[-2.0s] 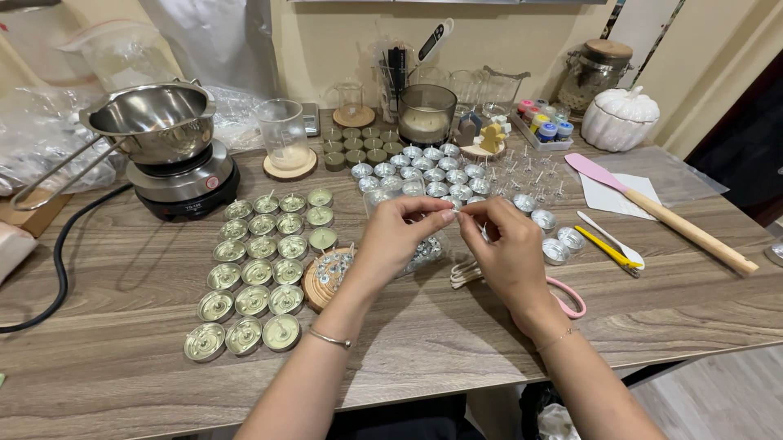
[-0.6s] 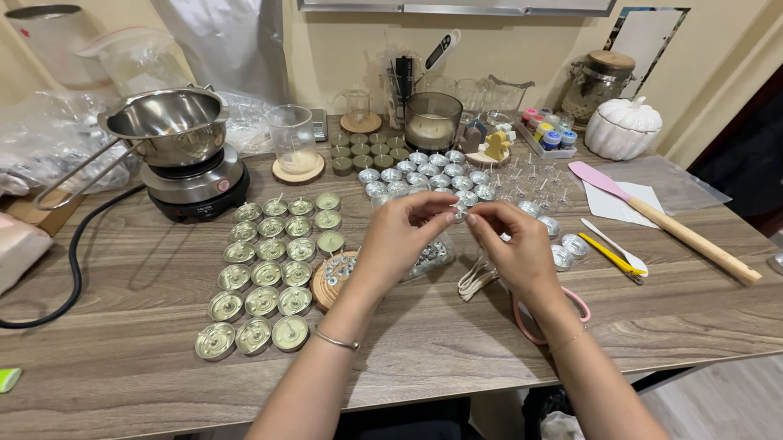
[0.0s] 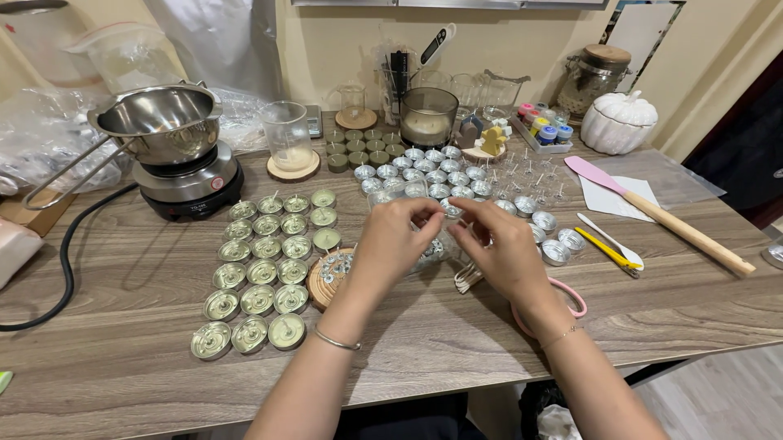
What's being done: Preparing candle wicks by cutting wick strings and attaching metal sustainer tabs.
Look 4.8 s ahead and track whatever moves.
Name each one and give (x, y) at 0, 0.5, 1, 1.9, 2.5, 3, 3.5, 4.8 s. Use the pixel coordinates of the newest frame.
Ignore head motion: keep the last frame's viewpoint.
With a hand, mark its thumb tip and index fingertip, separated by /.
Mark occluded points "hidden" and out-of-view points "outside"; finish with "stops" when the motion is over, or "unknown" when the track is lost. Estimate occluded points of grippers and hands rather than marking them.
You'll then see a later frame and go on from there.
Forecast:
left hand: (443, 215)/(443, 210) (442, 219)/(441, 215) (448, 214)/(444, 210) (458, 225)/(457, 213) (455, 222)/(457, 211) (457, 221)/(460, 207) (452, 221)/(454, 214) (450, 219)/(449, 216)
right hand: (454, 227)/(454, 205) (451, 228)/(449, 212) (462, 220)/(464, 212) (466, 222)/(460, 223) (461, 224)/(464, 218) (464, 218)/(466, 216) (465, 221)/(468, 216) (455, 227)/(460, 211)

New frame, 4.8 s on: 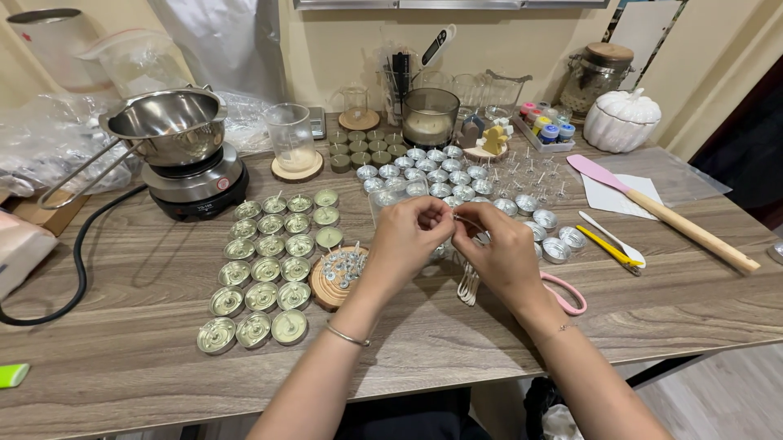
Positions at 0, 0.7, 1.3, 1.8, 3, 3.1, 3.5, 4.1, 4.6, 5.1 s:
pink-handled scissors: (563, 288) (563, 288) (563, 288) (563, 288) (478, 262) (469, 256) (463, 251) (464, 249) (510, 229) (523, 242)
bundle of white wick string: (469, 282) (471, 284) (477, 279) (474, 278) (460, 273) (461, 276) (462, 263) (456, 272) stops
small metal sustainer tab: (453, 215) (442, 201) (455, 210) (452, 213) (435, 199) (438, 201) (442, 203) (438, 197) hidden hidden
left hand: (449, 218)/(448, 215) (443, 208)/(441, 200) (450, 217)/(447, 206) (449, 219)/(446, 212) (432, 203)/(433, 200) (436, 205)/(436, 204) (440, 205)/(441, 200) (437, 204)/(438, 203) (323, 233)/(325, 228) (325, 264)/(322, 258)
right hand: (455, 226)/(459, 210) (466, 218)/(468, 204) (467, 220)/(466, 215) (463, 225)/(463, 215) (476, 285)/(465, 300) (464, 281)/(459, 295) (450, 273)/(445, 269) (458, 273)/(454, 266) (525, 257)/(507, 253) (519, 265)/(521, 246)

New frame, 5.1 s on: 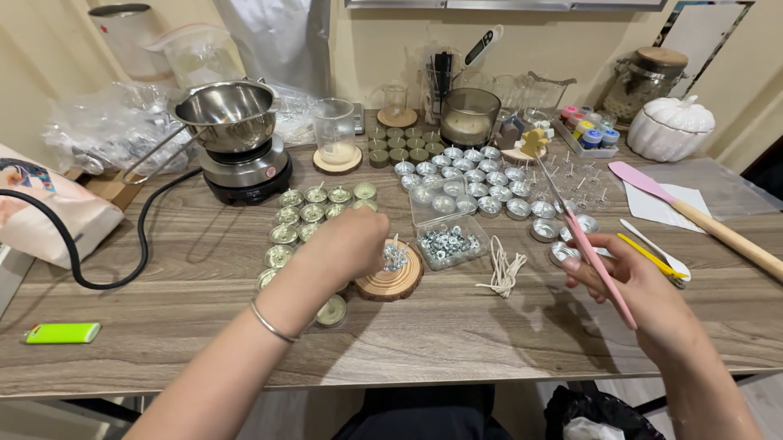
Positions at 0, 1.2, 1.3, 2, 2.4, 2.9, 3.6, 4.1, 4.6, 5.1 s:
pink-handled scissors: (580, 241) (540, 258) (544, 258) (555, 252) stops
bundle of white wick string: (503, 270) (510, 266) (511, 271) (511, 292) (513, 290) (520, 291) (522, 284) stops
small metal sustainer tab: hidden hidden hidden hidden hidden hidden hidden (497, 214) (499, 226) (516, 234)
left hand: (372, 252)/(368, 246) (479, 278)/(483, 272) (480, 273)/(482, 266) (491, 277)/(488, 264) (493, 271)/(487, 263) (498, 267)/(495, 263) (461, 224)/(459, 222) (495, 218)/(493, 214) (487, 221)/(497, 222) (513, 240)/(517, 229)
right hand: (568, 266)/(569, 248) (556, 284)/(567, 276) (557, 285)/(569, 274) (504, 278)/(503, 272) (506, 276)/(505, 263) (510, 270)/(508, 264) (523, 243)/(521, 238) (524, 241)/(523, 234) (527, 238)/(526, 232) (522, 242)/(521, 237)

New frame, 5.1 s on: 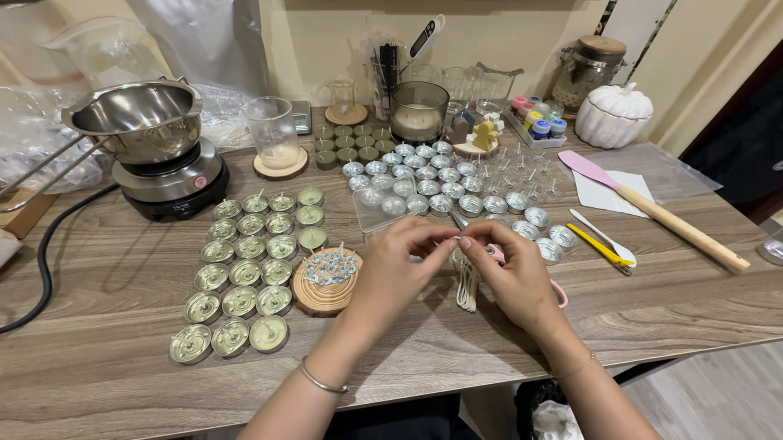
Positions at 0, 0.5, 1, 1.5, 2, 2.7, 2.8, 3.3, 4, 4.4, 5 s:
bundle of white wick string: (466, 284) (472, 294) (472, 293) (472, 293) (471, 295) (473, 296) (473, 297) (472, 300) (489, 310) (486, 309) (481, 304)
small metal sustainer tab: (456, 238) (454, 241) (442, 226) (453, 231) (457, 236) (457, 239) (458, 240) (460, 239) (460, 245) (458, 243) (447, 234)
left hand: (453, 245)/(457, 232) (450, 244)/(451, 235) (440, 235)/(444, 218) (443, 236)/(454, 223) (449, 242)/(457, 229) (453, 249)/(456, 237) (455, 251)/(457, 237) (448, 248)/(451, 237) (453, 255)/(455, 245) (450, 250)/(452, 240) (442, 239)/(445, 233)
right hand: (465, 245)/(464, 239) (462, 247)/(461, 240) (474, 238)/(471, 234) (466, 241)/(466, 235) (467, 243)/(466, 238) (465, 245)/(467, 237) (466, 245)/(467, 237) (471, 244)/(476, 218) (467, 249)/(470, 226) (467, 247)/(473, 220) (513, 301)/(527, 267)

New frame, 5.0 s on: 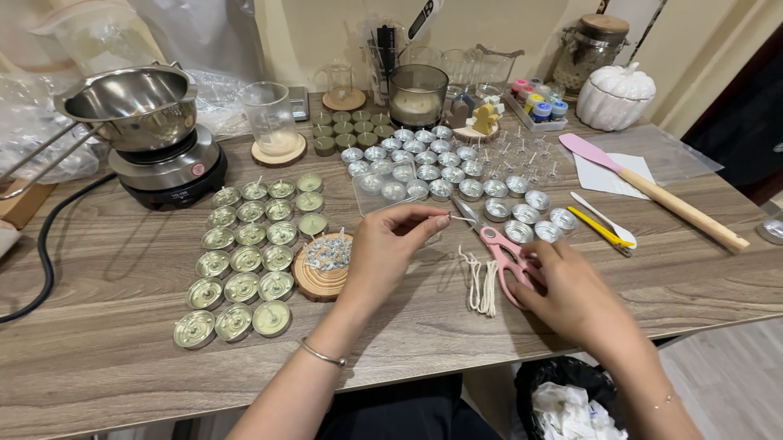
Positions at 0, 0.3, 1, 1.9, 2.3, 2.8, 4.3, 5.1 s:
pink-handled scissors: (498, 244) (524, 235) (460, 251) (452, 248) (469, 239) (530, 218) (513, 284) (513, 284)
bundle of white wick string: (482, 286) (478, 283) (447, 266) (441, 261) (450, 275) (450, 275) (470, 292) (460, 288)
small metal sustainer tab: (448, 216) (437, 207) (428, 195) (432, 197) (404, 186) hidden hidden hidden
left hand: (443, 221)/(446, 215) (433, 212)/(434, 207) (422, 203)/(424, 196) (429, 207)/(430, 200) (403, 191)/(406, 183) (327, 275)/(324, 266) (441, 272)/(440, 262) (433, 252)/(429, 245)
right hand: (515, 284)/(528, 250) (539, 257)/(553, 224) (461, 280)/(443, 292) (443, 270)/(443, 292) (463, 267)/(449, 266) (517, 244)/(518, 236) (448, 275)/(450, 256) (448, 250)/(447, 242)

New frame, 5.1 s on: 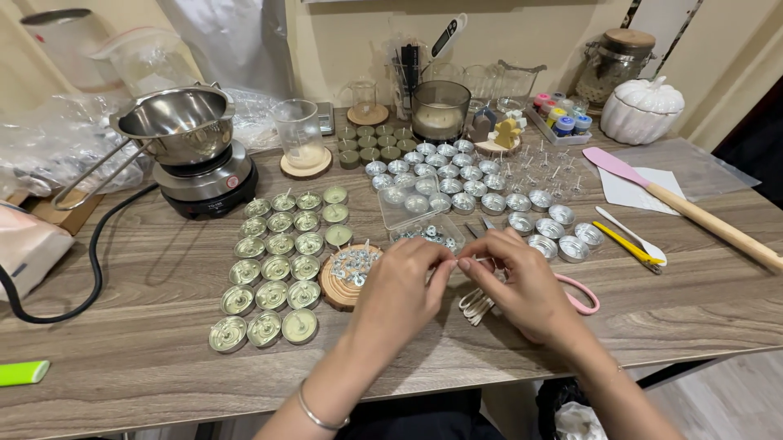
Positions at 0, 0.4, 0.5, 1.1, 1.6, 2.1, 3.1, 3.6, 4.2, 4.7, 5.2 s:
bundle of white wick string: (477, 304) (477, 291) (478, 292) (476, 276) (479, 276) (478, 276) (474, 275) (478, 274) (476, 273) (476, 283) (484, 311)
small metal sustainer tab: hidden hidden hidden hidden hidden hidden hidden (465, 216) (472, 225) (474, 229) (475, 232)
left hand: (450, 268)/(446, 260) (454, 247)/(450, 244) (455, 248)/(453, 242) (400, 221)/(409, 222) (412, 217)/(416, 219) (420, 225)/(419, 227) (438, 221)/(440, 225) (460, 215)/(459, 211) (465, 230)/(471, 217) (472, 238)/(475, 227) (473, 241)/(473, 231)
right hand: (465, 266)/(465, 258) (470, 249)/(471, 242) (470, 249)/(471, 244) (481, 225)/(482, 225) (488, 229)/(491, 229) (485, 232)/(489, 230) (479, 235)/(484, 230) (482, 229)/(481, 228) (482, 230)/(489, 224) (481, 232)/(480, 233) (482, 231)/(476, 237)

